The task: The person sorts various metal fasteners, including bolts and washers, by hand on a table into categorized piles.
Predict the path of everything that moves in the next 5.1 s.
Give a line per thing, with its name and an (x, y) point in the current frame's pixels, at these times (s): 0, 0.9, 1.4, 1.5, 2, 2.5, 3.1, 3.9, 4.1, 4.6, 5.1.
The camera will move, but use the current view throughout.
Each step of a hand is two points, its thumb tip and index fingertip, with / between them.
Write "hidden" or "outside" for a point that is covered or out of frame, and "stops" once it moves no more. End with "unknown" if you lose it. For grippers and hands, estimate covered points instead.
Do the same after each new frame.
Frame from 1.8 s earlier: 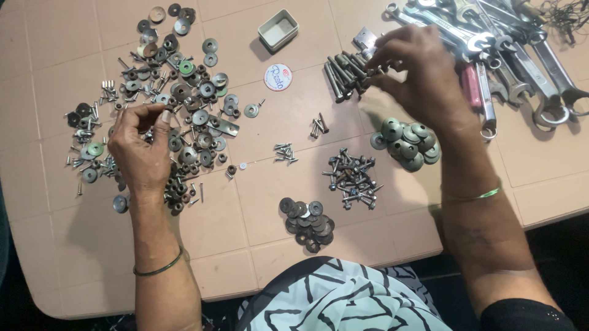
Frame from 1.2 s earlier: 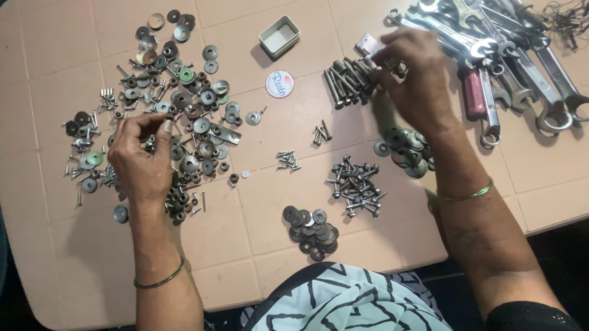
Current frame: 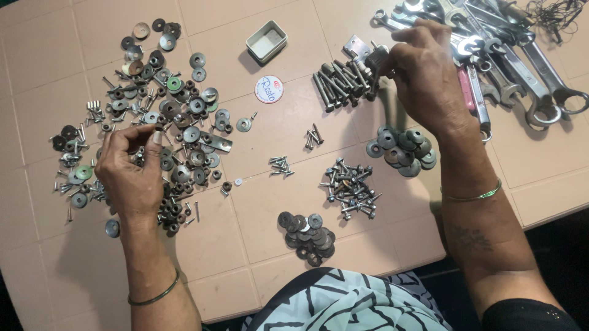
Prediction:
left hand: (158, 133)/(150, 134) (119, 136)/(114, 135) (6, 175)/outside (3, 178)/outside (45, 189)/(46, 179) (62, 186)/(73, 176) (69, 189)/(84, 168) (58, 190)/(53, 166) (60, 191)/(59, 166) (52, 188)/(58, 178) (71, 178)/(69, 175)
right hand: (394, 67)/(385, 73) (396, 62)/(388, 50) (315, 136)/(307, 113) (302, 158)/(293, 139) (307, 169)/(294, 157) stops

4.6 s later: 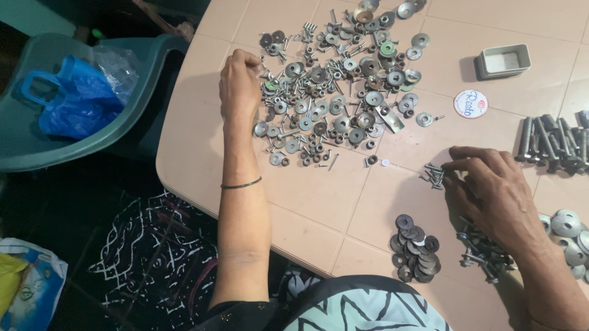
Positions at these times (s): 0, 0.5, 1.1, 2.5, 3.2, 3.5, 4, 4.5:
bunch of hex-head screws: hidden hidden hidden (383, 112) (261, 58) (263, 62) (435, 189) (459, 204)
left hand: (246, 67)/(253, 62) (261, 68)/(260, 65) (266, 79)/(273, 73) (407, 111)/(395, 110) (266, 63)/(265, 54) (267, 61)/(264, 56) (431, 187)/(422, 177) (306, 136)/(304, 131)
right hand: (451, 183)/(450, 169) (452, 183)/(451, 169) (453, 182)/(452, 168) (492, 202)/(482, 186) (502, 202)/(511, 192) (512, 178)/(511, 164) (437, 195)/(439, 173) (470, 209)/(470, 200)

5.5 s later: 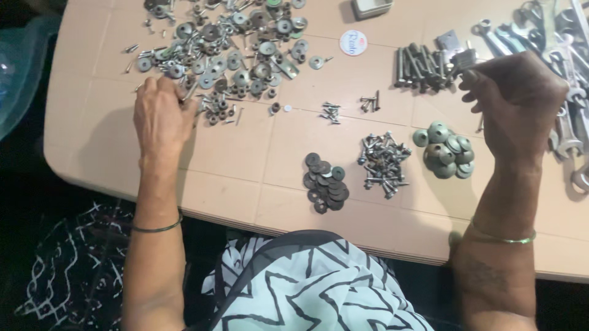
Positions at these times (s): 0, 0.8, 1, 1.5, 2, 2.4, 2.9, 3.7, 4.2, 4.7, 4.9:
short silver bolt: (187, 95) (368, 114) hidden hidden hidden hidden hidden hidden hidden hidden hidden
left hand: (194, 99)/(178, 93) (366, 133)/(363, 118) (380, 138)/(376, 114) (229, 12)/(229, 6) outside outside (237, 10)/(256, 2) (179, 12)/outside (127, 37)/(133, 19) (127, 29)/(143, 21) (106, 20)/(110, 13)
right hand: (468, 73)/(476, 72) (373, 123)/(375, 116) (414, 97)/(419, 94) (443, 86)/(445, 83) (443, 83)/(447, 80) (444, 83)/(448, 82) (441, 83)/(446, 83) (442, 85)/(445, 84) (440, 90)/(445, 88) (437, 93)/(441, 94) (437, 96)/(441, 95)

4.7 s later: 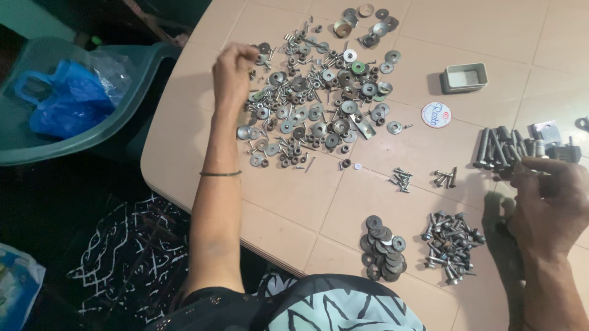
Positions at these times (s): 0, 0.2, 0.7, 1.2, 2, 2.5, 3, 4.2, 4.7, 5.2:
left hand: (241, 58)/(254, 53) (228, 49)/(232, 44) (212, 62)/(211, 57) (239, 65)/(241, 60) (251, 102)/(272, 96) (263, 102)/(283, 96) (277, 97)/(300, 93) (340, 107)/(343, 86) (359, 117)/(346, 109) (349, 91)/(352, 79)
right hand: (524, 170)/(528, 172) (523, 172)/(528, 173) (522, 173)/(522, 166) (491, 177)/(495, 175) (483, 181)/(489, 182) (483, 181)/(489, 181) (483, 181)/(487, 179) (477, 180)/(483, 180) stops

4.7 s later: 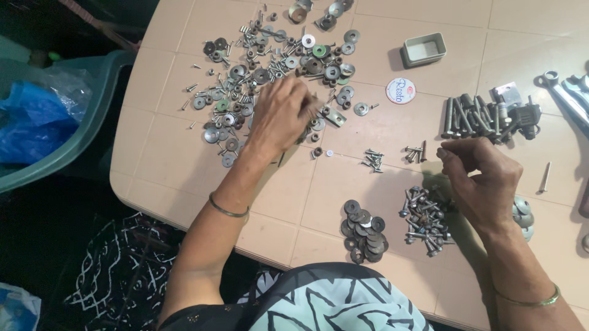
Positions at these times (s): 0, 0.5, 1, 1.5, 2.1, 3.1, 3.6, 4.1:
long silver bolt: hidden hidden hidden hidden (361, 86) (527, 103) (502, 117) (478, 113)
left hand: (322, 105)/(309, 98) (311, 79)/(311, 65) (316, 87)/(310, 71) (308, 82)/(301, 79) (344, 92)/(340, 91) (368, 102)/(364, 97) (319, 60)/(310, 56) (274, 59)/(280, 48)
right hand: (447, 151)/(450, 146) (447, 153)/(450, 148) (471, 141)/(474, 143) (475, 140)/(478, 142) (463, 144)/(469, 141) (513, 124)/(526, 130) (496, 131)/(505, 132) (484, 133)/(490, 132)

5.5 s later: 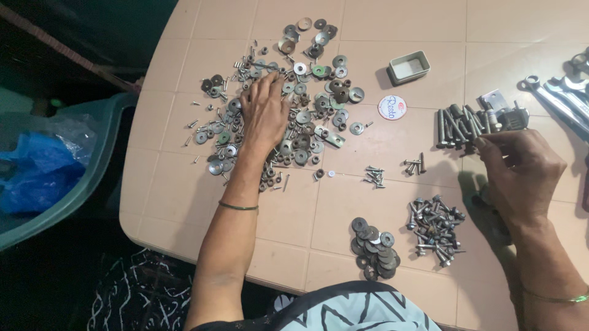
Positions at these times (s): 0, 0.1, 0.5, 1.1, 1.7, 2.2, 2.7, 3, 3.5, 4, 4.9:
small silver screw: hidden hidden hidden hidden (276, 98) (278, 86) (288, 77) (347, 106) (408, 169) (440, 148) (448, 150)
left hand: (289, 98)/(281, 77) (285, 93)/(280, 81) (283, 96)/(282, 84) (287, 99)/(281, 94) (279, 98)/(274, 92) (279, 83)/(277, 83) (287, 76)/(289, 74) (353, 110)/(352, 103) (404, 167)/(398, 153) (401, 156)/(401, 145) (318, 92)/(314, 84)
right hand: (486, 142)/(489, 143) (484, 144)/(488, 147) (481, 145)/(488, 148) (479, 146)/(483, 149) (477, 147)/(481, 150) (471, 146)/(478, 149) (466, 149)/(471, 150) (444, 160)/(449, 156) (413, 179)/(417, 167) (442, 156)/(444, 151) (452, 154)/(451, 153)

